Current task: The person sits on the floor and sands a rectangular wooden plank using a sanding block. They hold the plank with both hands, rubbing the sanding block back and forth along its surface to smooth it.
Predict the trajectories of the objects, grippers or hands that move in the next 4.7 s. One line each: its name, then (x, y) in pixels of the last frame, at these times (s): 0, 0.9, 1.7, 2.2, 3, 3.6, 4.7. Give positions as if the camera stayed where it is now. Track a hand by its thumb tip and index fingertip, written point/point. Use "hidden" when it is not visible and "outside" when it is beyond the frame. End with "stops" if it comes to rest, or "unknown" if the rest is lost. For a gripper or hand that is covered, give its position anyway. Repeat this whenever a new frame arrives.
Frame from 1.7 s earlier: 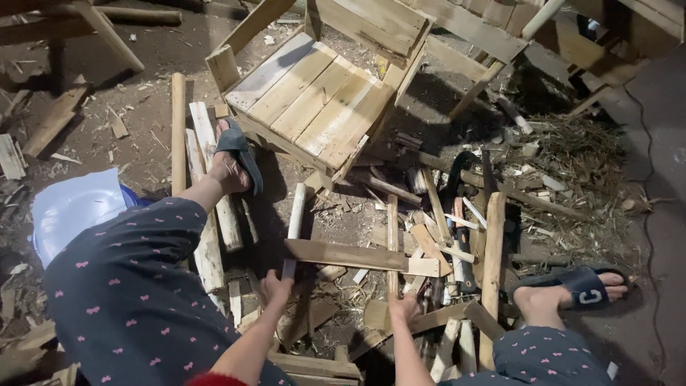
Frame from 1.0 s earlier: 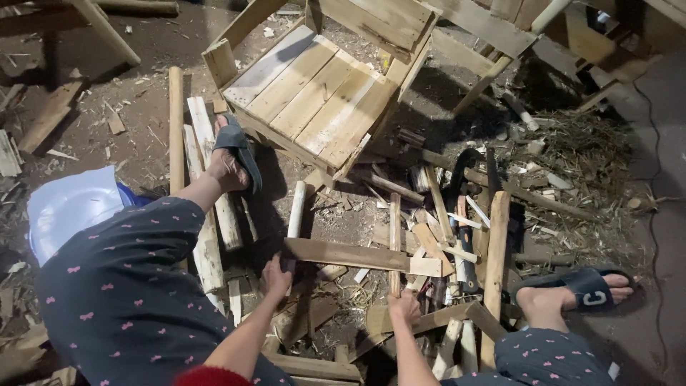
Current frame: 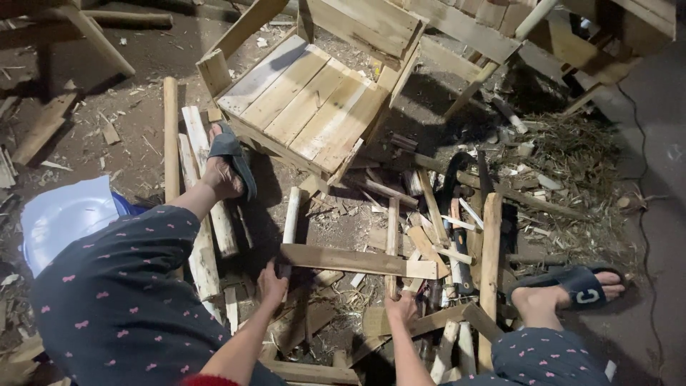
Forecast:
left hand: (281, 279)/(274, 258) (282, 264)/(277, 255) (295, 285)/(273, 271) (357, 261)/(353, 274) (324, 276)/(322, 257) (330, 291)/(327, 260) (292, 261)/(271, 253)
right hand: (388, 290)/(399, 295) (390, 285)/(405, 272) (398, 300)/(408, 292) (368, 261)/(362, 265) (383, 286)/(381, 295) (390, 276)/(410, 262) (392, 286)/(401, 282)

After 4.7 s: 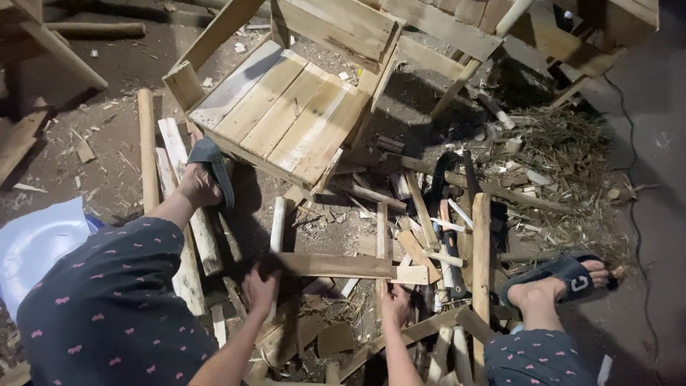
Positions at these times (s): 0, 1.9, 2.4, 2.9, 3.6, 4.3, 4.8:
short pale wooden slat: (404, 274) (290, 302) (282, 300) (278, 305) (274, 305) (279, 302) (281, 297)
left hand: (279, 270)/(258, 263) (270, 317)/(274, 312) (272, 323)/(276, 320) (268, 318)/(273, 320) (272, 316)/(273, 317) (273, 333)/(269, 331) (273, 313)/(274, 330)
right hand: (384, 290)/(393, 284) (299, 291)/(307, 284) (294, 298)/(298, 284) (289, 297)/(292, 282) (282, 304)/(287, 291) (289, 318)/(285, 308) (353, 291)/(351, 281)

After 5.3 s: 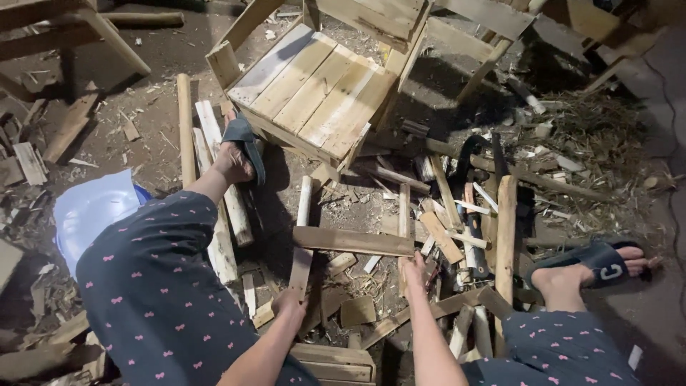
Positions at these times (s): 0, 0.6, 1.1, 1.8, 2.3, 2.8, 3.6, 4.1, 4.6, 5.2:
long brown wooden plank: (354, 242) (355, 243) (353, 240) (353, 243) (355, 241) (342, 237) (321, 231) (328, 230) (334, 239) (336, 251)
white round wooden stick: (301, 232) (301, 232) (301, 232) (301, 232) (301, 232) (301, 232) (287, 223) stops
tan wooden stick: (405, 239) (405, 239) (403, 236) (403, 236) (405, 235) (397, 233) (386, 231) (392, 231) (386, 231) (377, 239)
short pale wooden slat: (300, 274) (279, 259) (275, 250) (275, 250) (275, 250) (274, 247) (265, 249) stops
left hand: (288, 291)/(286, 294) (277, 277)/(264, 272) (295, 246)/(289, 233) (297, 238)/(293, 238) (277, 259)/(266, 256) (270, 255)/(270, 258) (280, 238)/(257, 226) (272, 233)/(273, 233) (279, 248)/(279, 249) (284, 250)/(282, 247)
right hand: (404, 261)/(417, 252) (402, 255)/(414, 252) (400, 264)/(412, 260) (395, 273)/(402, 269) (394, 275)/(404, 269) (391, 280)/(400, 272) (372, 275)/(387, 273) (388, 278)/(392, 271) (375, 271)/(400, 261) (382, 279)/(389, 277)

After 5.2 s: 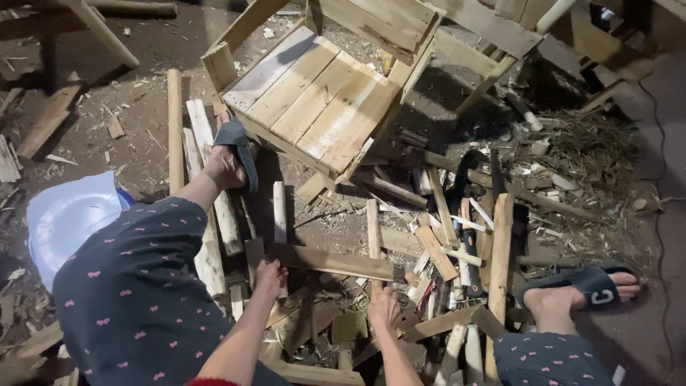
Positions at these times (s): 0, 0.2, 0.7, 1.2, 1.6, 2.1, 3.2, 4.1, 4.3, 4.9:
long brown wooden plank: (330, 262) (333, 264) (337, 260) (333, 263) (333, 263) (343, 263) (347, 258) stops
white round wooden stick: (280, 238) (280, 238) (280, 238) (280, 238) (277, 236) (289, 235) stops
tan wooden stick: (374, 253) (378, 253) (378, 251) (395, 254) stops
left hand: (277, 261)/(274, 257) (279, 260)/(277, 255) (284, 259)/(280, 249) (277, 259)/(273, 250) (274, 269)/(269, 245) (281, 270)/(277, 242) (285, 267)/(282, 242) (284, 267)/(285, 241) (283, 269)/(286, 239) (285, 270)/(280, 244)
right hand: (377, 294)/(385, 292) (381, 293)/(388, 293) (382, 290)/(399, 262) (381, 289)/(384, 288) (377, 288)/(396, 266) (376, 290)/(400, 275) (394, 279)/(406, 266) (390, 290)/(402, 276) (389, 288)/(397, 275) (386, 290)/(406, 271)

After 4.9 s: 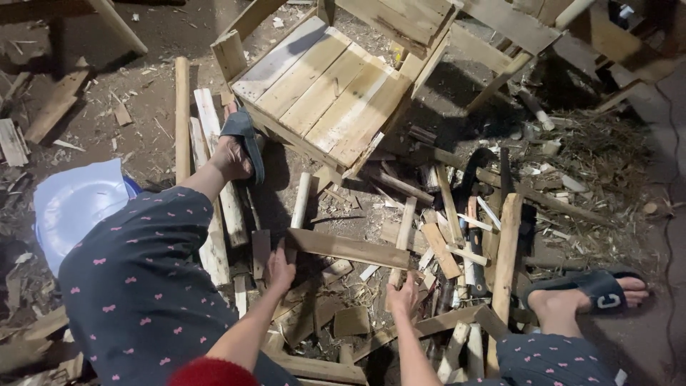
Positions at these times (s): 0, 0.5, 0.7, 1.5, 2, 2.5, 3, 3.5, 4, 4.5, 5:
left hand: (288, 264)/(282, 238) (286, 269)/(288, 239) (287, 269)/(289, 239) (289, 266)/(288, 239) (289, 262)/(287, 236) (293, 252)/(289, 242) (291, 260)/(288, 250) (297, 251)/(289, 241) (297, 253)/(289, 241) (295, 253)/(287, 239) (256, 261)/(251, 258)
right hand: (389, 287)/(410, 268) (390, 291)/(401, 282) (397, 281)/(400, 279) (393, 289)/(420, 274) (398, 286)/(424, 268) (397, 277)/(414, 257) (394, 277)/(414, 259) (394, 275)/(414, 258) (394, 275)/(415, 261) (393, 276)/(415, 262) (398, 284)/(412, 273)

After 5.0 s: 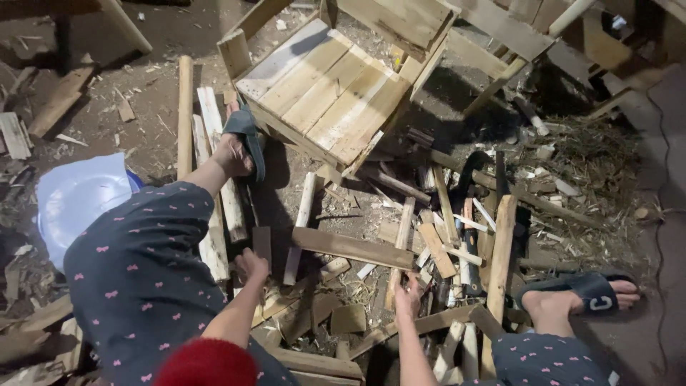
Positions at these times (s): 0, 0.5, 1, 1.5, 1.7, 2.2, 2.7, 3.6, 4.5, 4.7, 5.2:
short pale wooden slat: (262, 250) (269, 238) (288, 251) (282, 259) (285, 264) (288, 265) (288, 268) (286, 270) (399, 296) stops
left hand: (258, 261)/(254, 257) (265, 248)/(261, 245) (276, 255)/(275, 254) (273, 269)/(272, 261) (277, 273)/(274, 266) (278, 274)/(279, 267) (283, 277)/(279, 269) (286, 282)/(280, 273) (339, 290)/(338, 284) (329, 285)/(324, 282) (337, 250)/(334, 257)
right hand: (397, 284)/(411, 274) (413, 298)/(419, 288) (423, 292)/(428, 287) (417, 290)/(416, 286) (414, 291)/(411, 287) (415, 291)/(411, 288) (413, 292)/(408, 289) (409, 282)/(421, 272) (411, 286)/(411, 284) (407, 287)/(407, 285) (403, 291)/(408, 286)

